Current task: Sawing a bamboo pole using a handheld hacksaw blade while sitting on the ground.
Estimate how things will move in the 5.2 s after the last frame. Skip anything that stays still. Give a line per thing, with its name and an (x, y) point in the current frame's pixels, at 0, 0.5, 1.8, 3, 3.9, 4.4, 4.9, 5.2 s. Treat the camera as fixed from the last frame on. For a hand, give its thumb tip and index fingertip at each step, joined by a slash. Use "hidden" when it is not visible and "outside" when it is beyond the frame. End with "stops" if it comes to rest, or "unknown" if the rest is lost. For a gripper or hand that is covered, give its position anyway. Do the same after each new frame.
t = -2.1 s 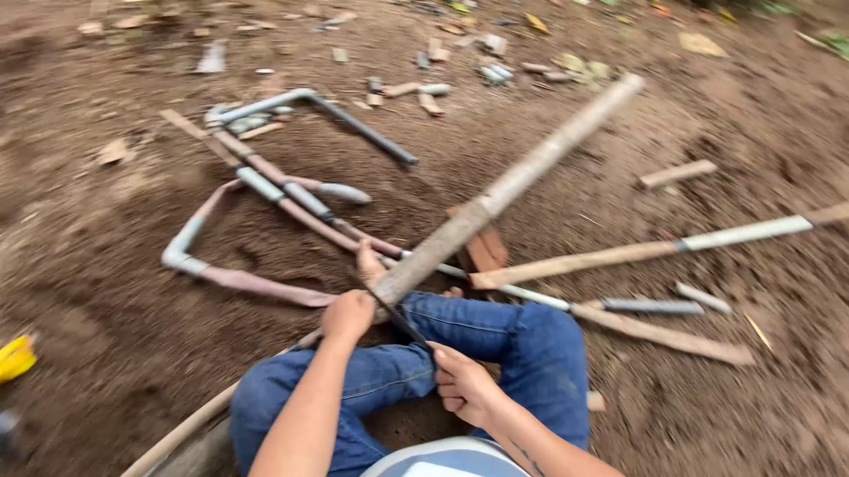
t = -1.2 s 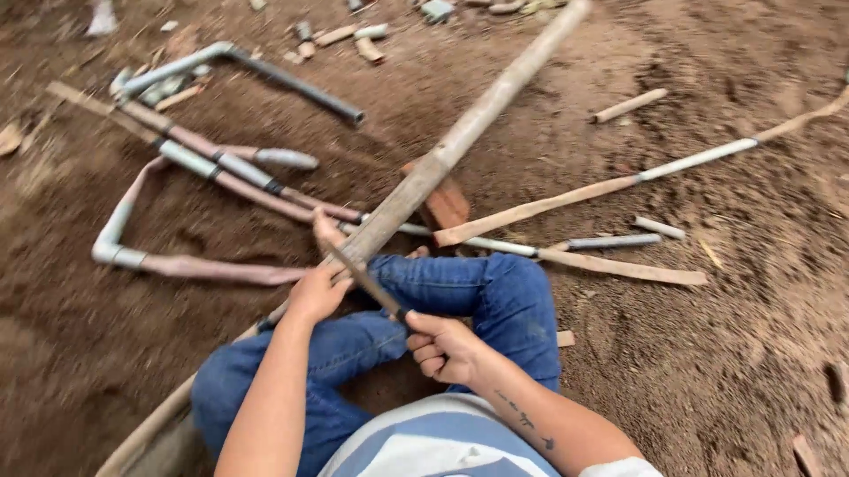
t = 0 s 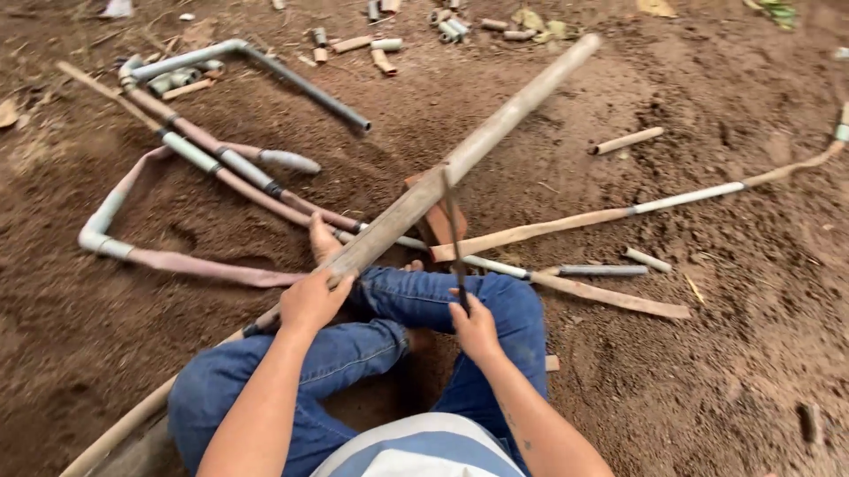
hacksaw blade: (455, 241) (427, 262) (333, 210) (338, 219) (358, 273) (347, 285) (342, 276) (359, 298)
left hand: (349, 278)/(332, 292) (350, 280)/(330, 286) (340, 278)/(328, 268) (343, 278)/(331, 274) (328, 274)/(323, 267) (326, 277)/(321, 273) (327, 270)/(327, 271) (332, 269)/(328, 267)
right hand: (453, 307)/(449, 294) (437, 309)/(436, 296) (346, 275)/(356, 272) (350, 264)/(346, 273) (404, 328)/(397, 318) (398, 352)/(383, 315) (395, 347)/(383, 305) (398, 369)/(389, 323)

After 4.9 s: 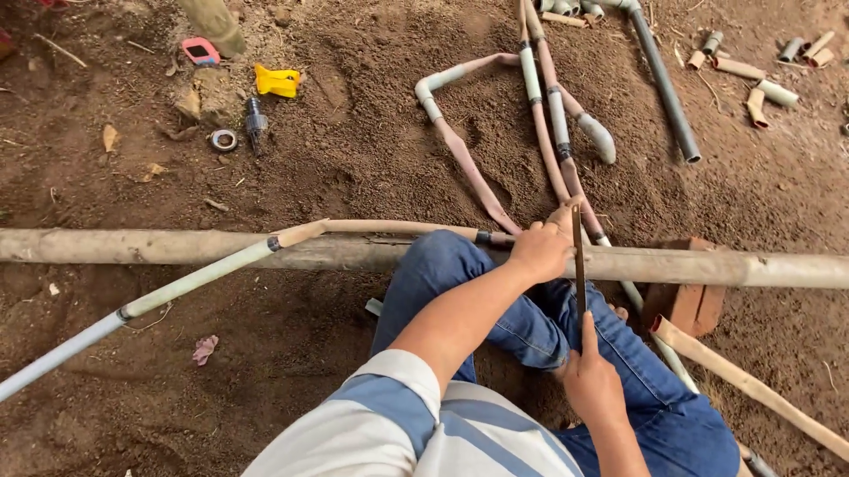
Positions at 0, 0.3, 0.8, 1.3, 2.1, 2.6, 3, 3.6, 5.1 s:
hacksaw blade: (580, 265) (579, 295) (591, 265) (589, 269) (587, 261) (583, 265) (583, 287) (584, 274) (570, 301)
left hand: (571, 249)/(565, 249) (577, 253)/(569, 247) (552, 251)/(550, 243) (551, 256)/(546, 245) (552, 253)/(549, 244) (549, 252)/(542, 243) (548, 254)/(541, 243) (550, 251)/(542, 242) (546, 255)/(547, 246)
right hand: (573, 359)/(590, 317) (560, 377)/(585, 336) (571, 358)/(585, 313) (570, 358)/(585, 316) (564, 354)/(582, 307) (564, 361)/(583, 313) (556, 383)/(579, 336) (552, 368)/(578, 325) (541, 383)/(576, 339)

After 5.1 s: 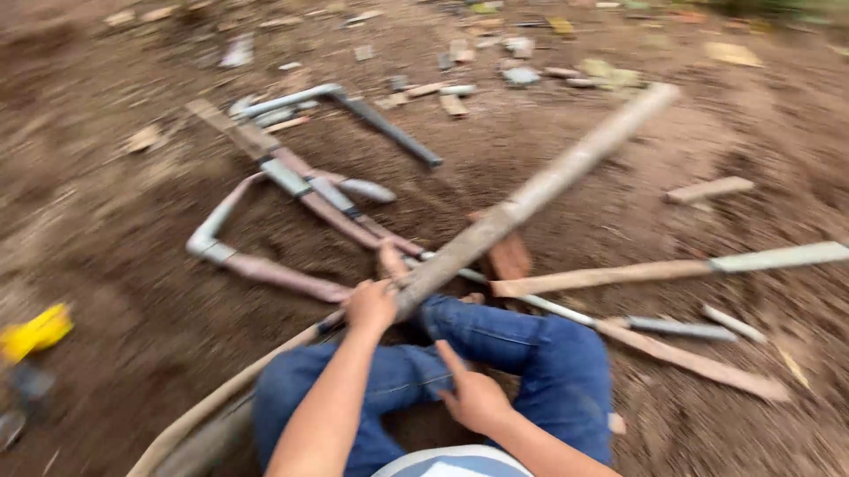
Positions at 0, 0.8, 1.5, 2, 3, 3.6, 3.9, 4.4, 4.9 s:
hacksaw blade: (422, 315) (418, 299) (417, 297) (418, 292) (411, 293) (418, 303) (426, 308) (413, 294) (419, 300)
left hand: (389, 292)/(389, 284) (397, 284)/(399, 285) (399, 286)/(406, 283) (405, 288)/(406, 284) (407, 297)/(406, 292) stops
right hand: (445, 395)/(445, 341) (445, 385)/(452, 330) (446, 383)/(452, 328) (444, 368)/(444, 314) (438, 365)/(437, 313) (449, 380)/(448, 326) (453, 401)/(455, 345) (440, 373)/(441, 320) (454, 383)/(452, 328)

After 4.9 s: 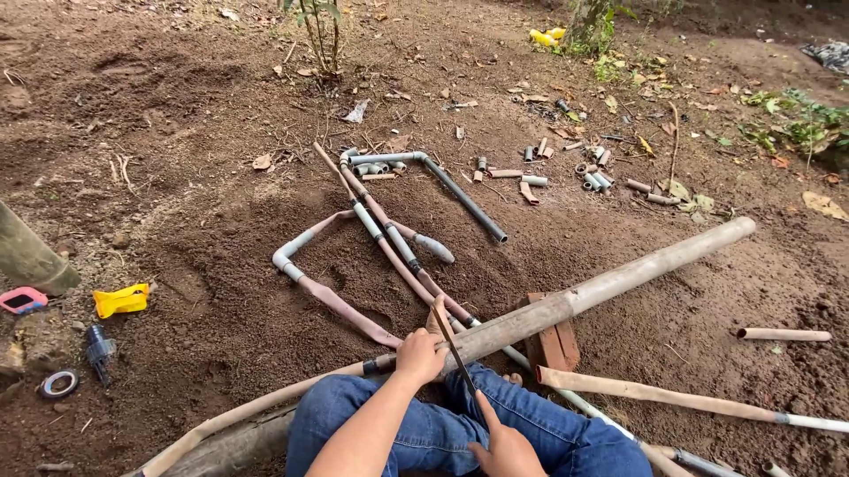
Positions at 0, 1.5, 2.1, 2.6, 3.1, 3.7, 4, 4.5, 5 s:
hacksaw blade: (455, 355) (457, 358) (457, 355) (460, 364) (470, 385) (462, 362) (457, 350) (459, 372) (451, 359)
left hand: (444, 349)/(441, 344) (443, 353)/(440, 344) (445, 354)/(442, 347) (446, 354)/(441, 348) (444, 349)/(441, 348) (434, 343)/(427, 336) (432, 345)/(425, 337) (435, 346)/(430, 341) (439, 349)/(432, 343)
right hand: (475, 451)/(482, 392) (464, 457)/(476, 400) (463, 447)/(477, 389) (469, 452)/(479, 397) (481, 474)/(490, 418) (478, 468)/(482, 413) (474, 449)/(476, 396) (471, 468)/(479, 413) (461, 462)/(473, 404)

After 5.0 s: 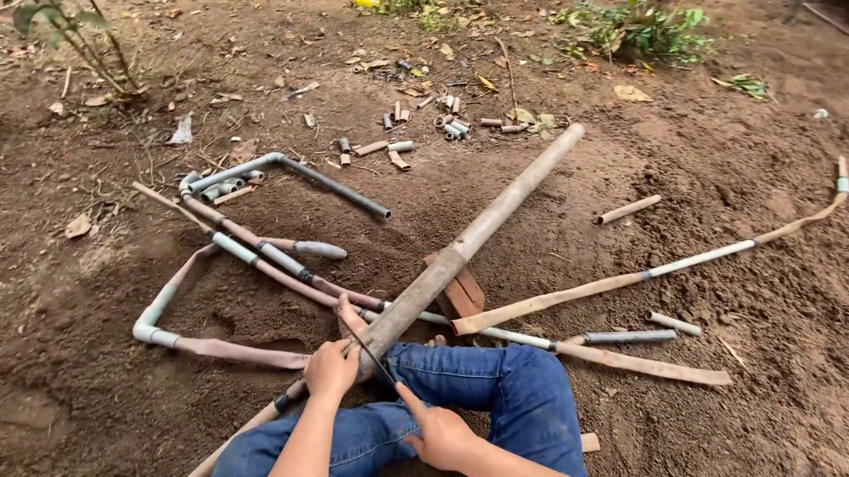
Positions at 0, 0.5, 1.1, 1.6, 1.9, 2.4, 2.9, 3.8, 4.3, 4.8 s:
hacksaw blade: (369, 354) (362, 344) (363, 344) (380, 364) (369, 354) (365, 354) (388, 345) (374, 335) (379, 351) (384, 360)
left hand: (357, 348)/(350, 344) (357, 347)/(350, 340) (358, 348)/(351, 340) (360, 351)/(355, 344) (358, 353)/(353, 346) (355, 354)/(350, 347) (357, 342)/(336, 327) (363, 340)/(358, 347) stops
right hand: (410, 442)/(403, 385) (395, 415)/(388, 361) (404, 415)/(393, 363) (426, 457)/(415, 397) (408, 432)/(400, 376) (406, 433)/(397, 376) (435, 425)/(429, 367) (414, 406)/(408, 354) (423, 433)/(415, 378) (430, 450)/(423, 390)

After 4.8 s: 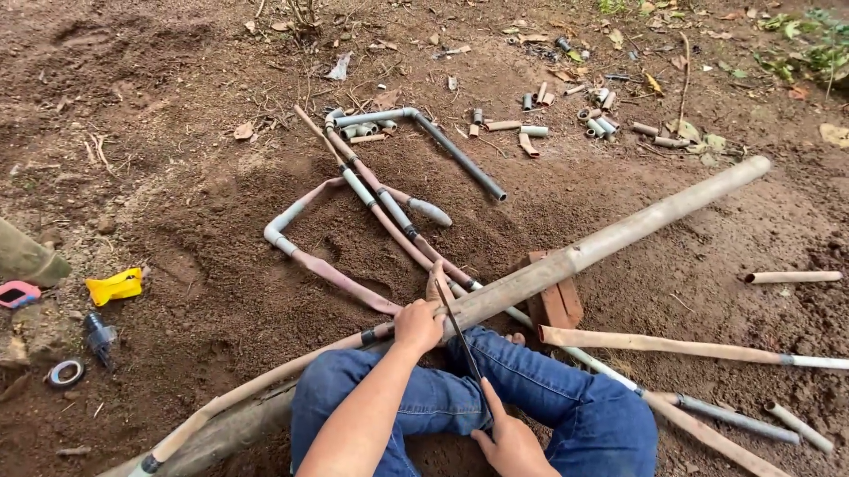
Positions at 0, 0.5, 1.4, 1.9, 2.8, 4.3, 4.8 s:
hacksaw blade: (460, 335) (447, 317) (461, 332) (470, 346) (453, 339) (465, 345) (454, 314)
left hand: (441, 315)/(439, 308) (436, 318)/(434, 316) (435, 310)/(427, 302) (420, 299)/(412, 290) (435, 321)/(431, 307) (444, 315)/(435, 308) (432, 310)/(427, 300)
right hand: (479, 437)/(489, 379) (461, 406)/(471, 352) (479, 418)/(484, 367) (483, 434)/(493, 399) (455, 445)/(473, 426) (475, 383)/(464, 393) (478, 374)/(468, 355)

